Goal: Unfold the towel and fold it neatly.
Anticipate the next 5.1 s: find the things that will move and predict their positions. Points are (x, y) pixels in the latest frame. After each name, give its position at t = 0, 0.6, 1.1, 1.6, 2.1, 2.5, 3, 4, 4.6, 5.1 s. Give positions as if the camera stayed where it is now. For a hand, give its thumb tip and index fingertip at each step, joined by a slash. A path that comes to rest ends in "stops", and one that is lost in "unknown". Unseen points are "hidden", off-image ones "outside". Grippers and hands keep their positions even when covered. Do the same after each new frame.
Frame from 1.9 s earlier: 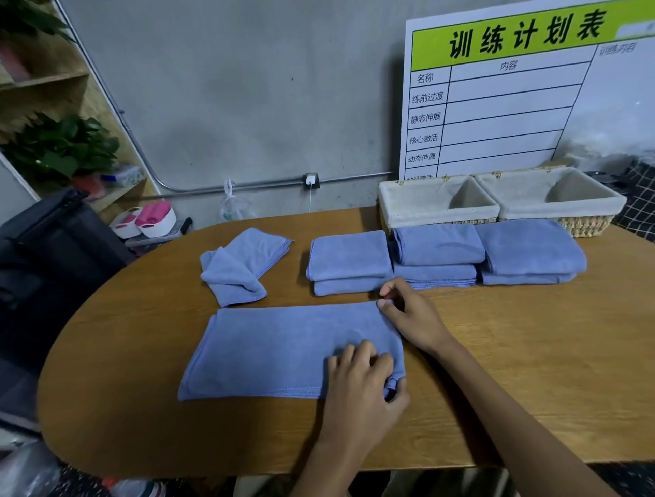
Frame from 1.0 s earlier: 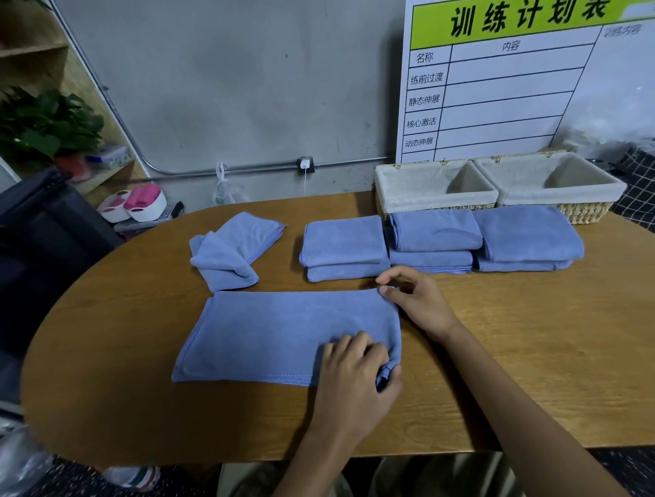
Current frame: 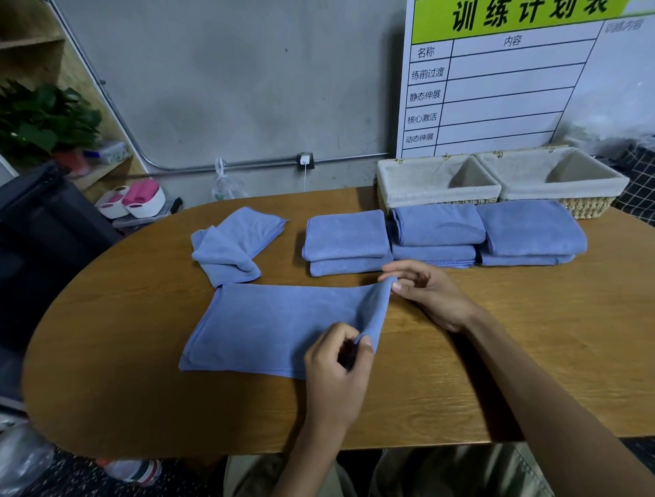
blue towel: (287, 329) (276, 322) (238, 312) (244, 322) (297, 330) (338, 325) (337, 330) (341, 330) (339, 320) (337, 294)
left hand: (364, 334)/(360, 356) (256, 314)/(257, 341) (177, 320)/(186, 334) (246, 332)/(250, 317) (316, 380)/(306, 356) (331, 357)/(331, 341) (302, 303)/(303, 293) (334, 380)/(334, 342) (324, 330)/(318, 343) (306, 269)/(307, 264)
right hand: (393, 287)/(384, 270) (303, 245)/(296, 239) (219, 248)/(216, 247) (245, 282)/(245, 280) (327, 311)/(331, 295) (367, 340)/(367, 320) (372, 292)/(375, 280) (364, 296)/(365, 288) (366, 355)/(360, 327) (361, 264)/(365, 271)

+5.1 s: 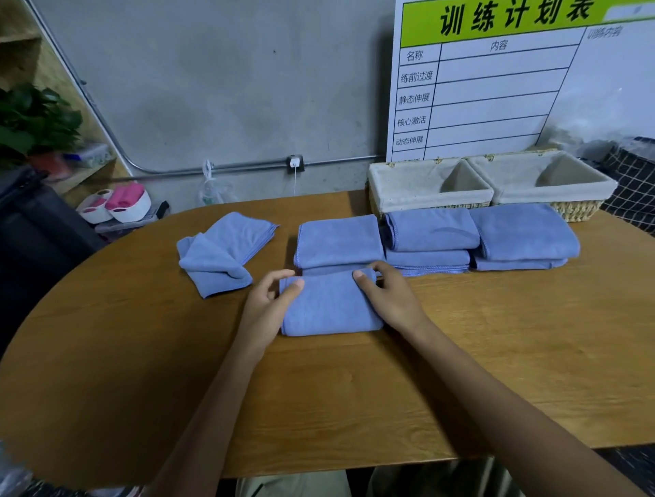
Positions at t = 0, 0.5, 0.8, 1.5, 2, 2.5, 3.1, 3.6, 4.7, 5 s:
blue towel: (331, 304) (342, 312) (344, 314) (277, 321) (235, 275) (249, 262) (252, 268) stops
blue towel with printed logo: (223, 252) (223, 252) (223, 252) (223, 252) (223, 252) (223, 252) (229, 228) (166, 177) (333, 377) (335, 386)
left hand: (299, 278)/(299, 273) (329, 282)/(334, 267) (344, 309)/(338, 282) (280, 313)/(280, 286) (272, 264)/(274, 250) (280, 254)/(281, 240) (202, 225)/(196, 235) (147, 115)/(149, 124) (332, 324)/(314, 333) (346, 346)/(352, 318)
right hand: (355, 272)/(359, 279) (359, 283)/(369, 272) (361, 290)/(369, 278) (300, 293)/(307, 284) (311, 278)/(307, 285) (311, 278)/(308, 286) (306, 281)/(304, 287) (319, 272)/(314, 272) (404, 276)/(394, 293) (383, 336)/(381, 340)

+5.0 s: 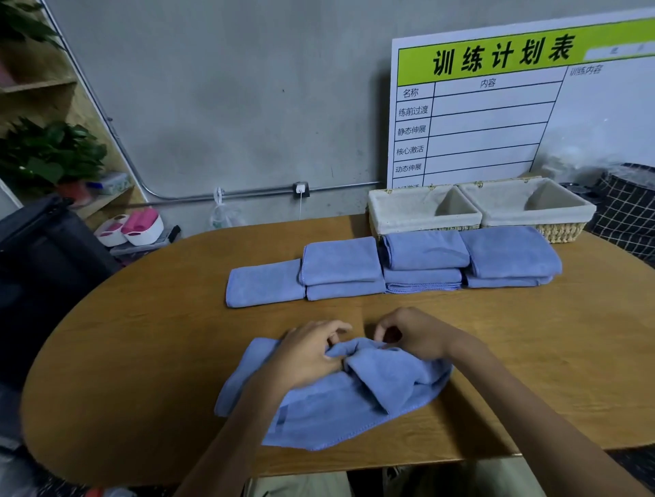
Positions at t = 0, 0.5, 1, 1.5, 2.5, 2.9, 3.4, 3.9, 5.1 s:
blue towel with printed logo: (336, 391) (345, 349) (408, 259) (393, 250) (373, 361) (369, 397) (370, 385) (379, 385) (370, 385)
left hand: (346, 357)/(352, 331) (344, 265)/(336, 270) (278, 203)/(257, 206) (215, 183)/(196, 190) (264, 394)/(224, 398) (305, 362)/(297, 346) (298, 356)/(281, 336) (293, 355)/(274, 322) (280, 346)/(266, 334)
right hand: (381, 348)/(379, 351) (369, 278)/(385, 287) (415, 225)/(459, 228) (474, 151)/(521, 158) (487, 364)/(528, 351) (426, 318)/(436, 334) (434, 344)/(437, 327) (493, 311)/(488, 300) (412, 332)/(409, 308)

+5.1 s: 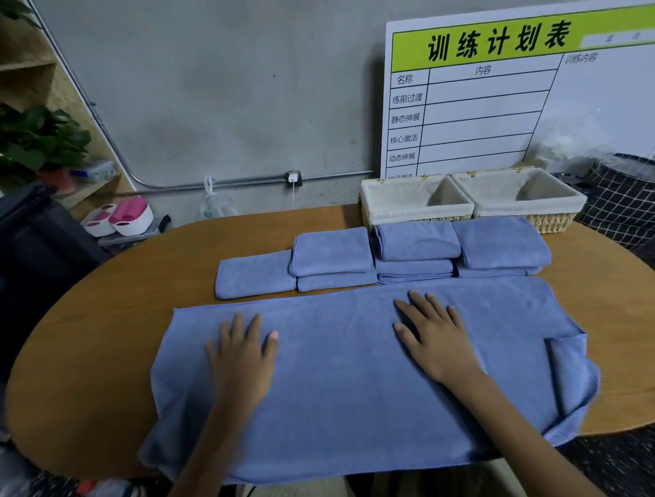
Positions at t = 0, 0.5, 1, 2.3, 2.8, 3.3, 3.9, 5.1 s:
blue towel with printed logo: (358, 377) (358, 379) (352, 376) (371, 376) (371, 374) (369, 375) (365, 375) (367, 361)
left hand: (271, 337)/(256, 326) (274, 333)/(261, 322) (269, 335)/(251, 325) (272, 336)/(255, 310) (267, 334)/(255, 319) (268, 304)/(265, 298) (279, 291)/(279, 289) (265, 298)/(253, 297)
right hand: (403, 323)/(400, 299) (400, 321)/(402, 297) (401, 320)/(404, 296) (489, 334)/(492, 307) (486, 317)/(487, 314) (414, 295)/(416, 289) (394, 298)/(397, 291) (435, 295)/(454, 290)

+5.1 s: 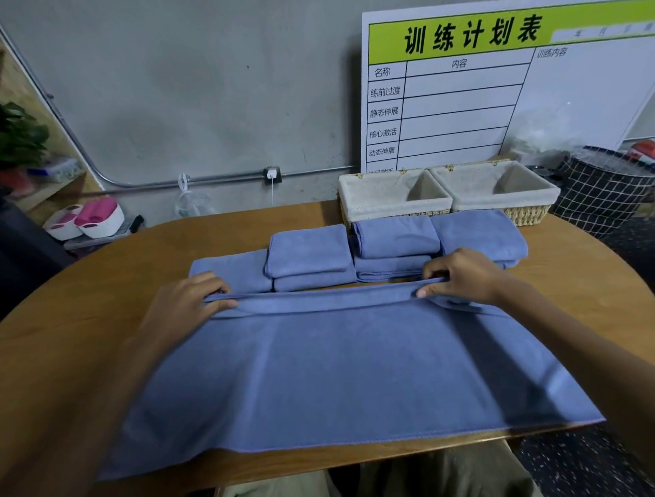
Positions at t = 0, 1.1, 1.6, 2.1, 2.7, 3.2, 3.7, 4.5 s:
blue towel with printed logo: (348, 364) (345, 376) (348, 362) (351, 374) (341, 346) (343, 351) stops
left hand: (239, 302)/(226, 301) (162, 406)/(180, 375) (162, 398)/(171, 379) (159, 408)/(152, 414) (146, 400)/(152, 396) (132, 440)/(150, 419) (160, 424)/(156, 417) (159, 427)/(156, 414)
right hand: (415, 292)/(434, 287) (500, 333)/(510, 331) (514, 341)/(518, 335) (516, 381)/(512, 360) (503, 321)/(504, 313) (517, 345)/(510, 332) (516, 355)/(508, 335) (518, 361)/(509, 336)

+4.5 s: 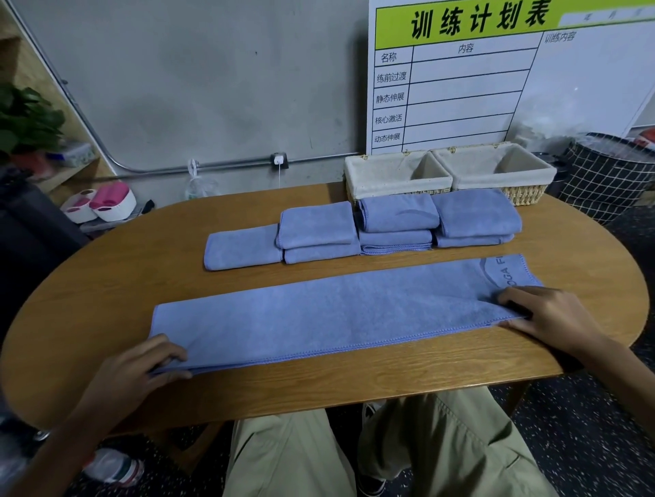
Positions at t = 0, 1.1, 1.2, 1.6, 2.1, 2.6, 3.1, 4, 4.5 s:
left hand: (186, 369)/(182, 362) (186, 369)/(183, 365) (187, 368)/(183, 365) (186, 368)/(181, 366) (187, 376)/(179, 366) (209, 315)/(213, 308) (211, 318)/(213, 310) (210, 310)/(210, 297) (285, 314)/(274, 286)
right hand: (504, 317)/(499, 299) (500, 320)/(494, 301) (501, 319)/(494, 301) (512, 314)/(508, 300) (522, 332)/(548, 317) (505, 261)/(517, 258) (504, 258)/(517, 249) (518, 260)/(524, 260) (429, 288)/(423, 265)

